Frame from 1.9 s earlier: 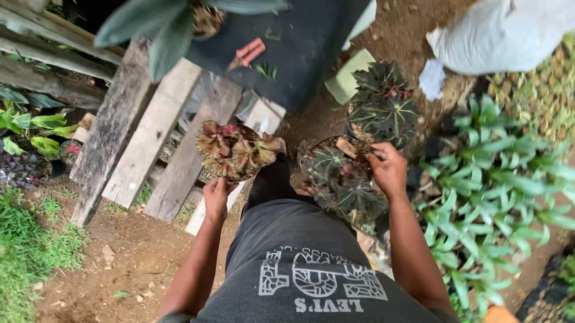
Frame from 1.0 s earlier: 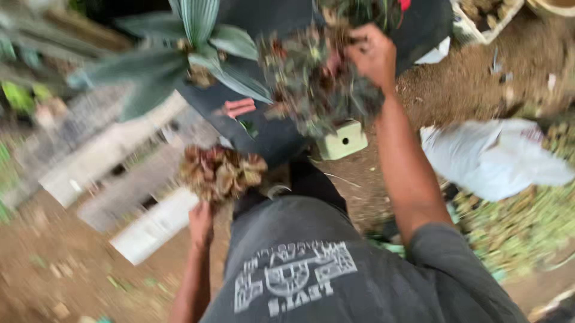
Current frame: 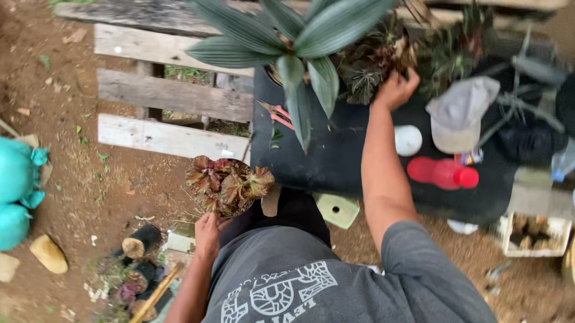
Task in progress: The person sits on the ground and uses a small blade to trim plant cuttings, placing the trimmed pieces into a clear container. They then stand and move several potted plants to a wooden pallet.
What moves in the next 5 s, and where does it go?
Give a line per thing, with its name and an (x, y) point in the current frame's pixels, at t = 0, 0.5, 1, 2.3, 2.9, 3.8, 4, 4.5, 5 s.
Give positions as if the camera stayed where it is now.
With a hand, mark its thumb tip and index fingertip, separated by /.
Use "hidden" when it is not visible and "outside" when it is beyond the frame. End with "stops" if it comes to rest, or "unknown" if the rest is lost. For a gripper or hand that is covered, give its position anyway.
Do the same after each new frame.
potted reddish-bronze begonia: (227, 186) (222, 167) (212, 144) (300, 60) (311, 81) stops
potted dark-leaved begonia: (373, 61) (370, 66) (362, 72) stops
potted plant with long ribbed leaves: (295, 58) (295, 58) (301, 63) (367, 27) (266, 70) (229, 81) stops
left hand: (216, 212)/(222, 216) (211, 194)/(220, 195) (200, 168)/(210, 170) (277, 81)/(283, 84) (243, 91)/(250, 93) (162, 133)/(171, 134) (160, 124)/(170, 125) (158, 129)/(169, 132) (163, 160)/(170, 174)
right hand: (397, 69)/(411, 65) (372, 92)/(394, 90) (318, 77)/(318, 71) (377, 53)/(371, 54) (282, 83)/(274, 88) (226, 96)/(224, 91) (226, 94)/(221, 91) (220, 119)/(216, 125) (188, 153)/(196, 167)

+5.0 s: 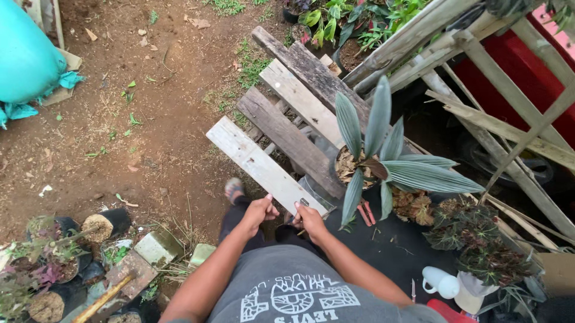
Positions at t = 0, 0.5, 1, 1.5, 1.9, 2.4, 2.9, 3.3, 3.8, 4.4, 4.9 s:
left hand: (269, 193)/(268, 208) (173, 145)/(175, 157) (137, 121)/(143, 123) outside outside outside outside outside outside outside outside
right hand: (297, 202)/(296, 216) (207, 147)/(206, 162) (156, 102)/(156, 112) outside outside outside outside outside outside outside outside

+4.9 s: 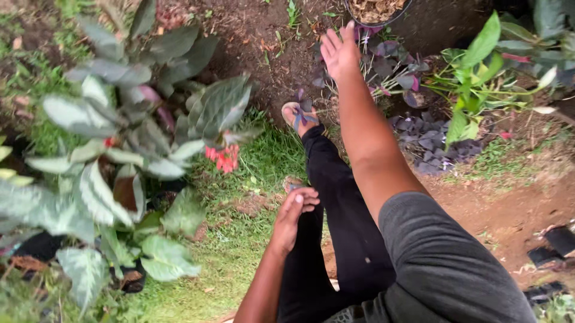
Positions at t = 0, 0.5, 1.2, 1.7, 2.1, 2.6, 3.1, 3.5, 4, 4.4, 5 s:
potted anthurium with white-veined leaves: (377, 7) (381, 0) (411, 274) outside outside outside outside outside outside outside outside
left hand: (299, 196)/(312, 192) (290, 179)/(300, 177) (368, 303)/(337, 254) outside outside outside outside outside outside outside outside
right hand: (355, 18)/(341, 22) (360, 11)/(346, 9) (373, 266)/(361, 262) outside outside outside outside outside outside outside outside

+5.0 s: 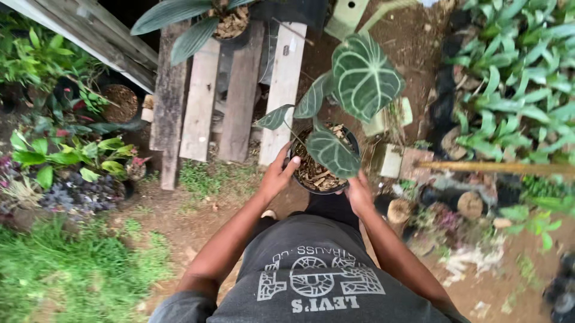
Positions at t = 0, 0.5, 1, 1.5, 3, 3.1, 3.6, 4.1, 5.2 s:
potted anthurium with white-veined leaves: (323, 158) (428, 44) outside outside (310, 4) (310, 4) hidden hidden hidden
left hand: (298, 160)/(289, 142) (352, 107)/(340, 93) (321, 72)/(317, 67) (298, 53)/(296, 51) (291, 250)/(285, 230) (288, 277)/(278, 250) outside outside outside
right hand: (348, 173)/(345, 164) (400, 97)/(396, 89) outside outside (299, 244)/(290, 253) (305, 273)/(288, 280) (221, 247)/(215, 246) outside outside

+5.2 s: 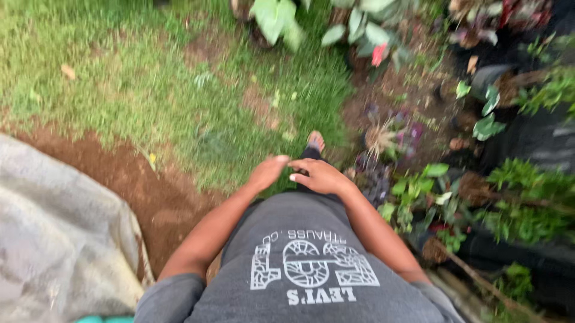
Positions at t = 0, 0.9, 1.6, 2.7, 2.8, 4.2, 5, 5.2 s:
potted plant with large variegated leaves: hidden outside outside outside outside outside outside (224, 5)
left hand: (285, 165)/(288, 164) (365, 77)/(351, 82) (386, 39)/(375, 50) (278, 71)/(280, 81) (271, 74)/(274, 82) (240, 21)/(241, 23) outside (210, 21)/(223, 30)
right hand: (298, 179)/(295, 167) (414, 48)/(410, 45) (433, 26)/(426, 30) (354, 34)/(355, 38) (344, 30)/(345, 34) outside outside outside

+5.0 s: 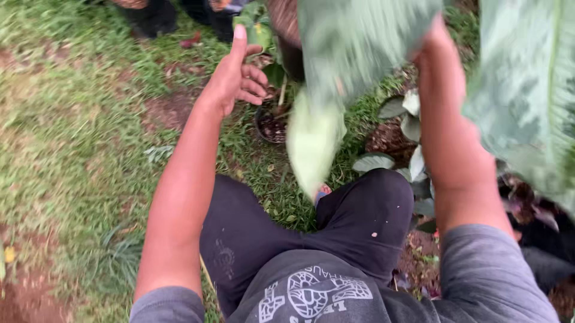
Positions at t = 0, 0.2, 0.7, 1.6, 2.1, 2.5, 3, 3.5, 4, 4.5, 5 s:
potted plant with large variegated leaves: (319, 27) (229, 69) (152, 139) (150, 174) (147, 174) (144, 172) (144, 173) (143, 173) (143, 173) (143, 172) (185, 151)
potted plant with light green heart-shaped leaves: (277, 122) (277, 122) (277, 122) (277, 122) (277, 122) (277, 122) (272, 126) (254, 156) (256, 153) (257, 151) (271, 140)
left hand: (238, 38)/(257, 53) (186, 91)/(210, 110) (165, 179)/(150, 179) (175, 188)/(167, 200) (173, 188)/(179, 186) (142, 197)/(149, 202) (137, 201)/(150, 204) (137, 200)/(153, 200) (137, 199)/(153, 200) (138, 199)/(149, 202) (177, 178)/(185, 181)
right hand: outside (282, 20)/(279, 25) (201, 109)/(195, 114) (256, 183)/(256, 189) (259, 189)/(259, 192) (287, 138)/(282, 145) (284, 147)/(286, 143) (277, 164)/(277, 155) (280, 156)/(277, 146) (279, 161)/(275, 155) (287, 156)/(289, 151)

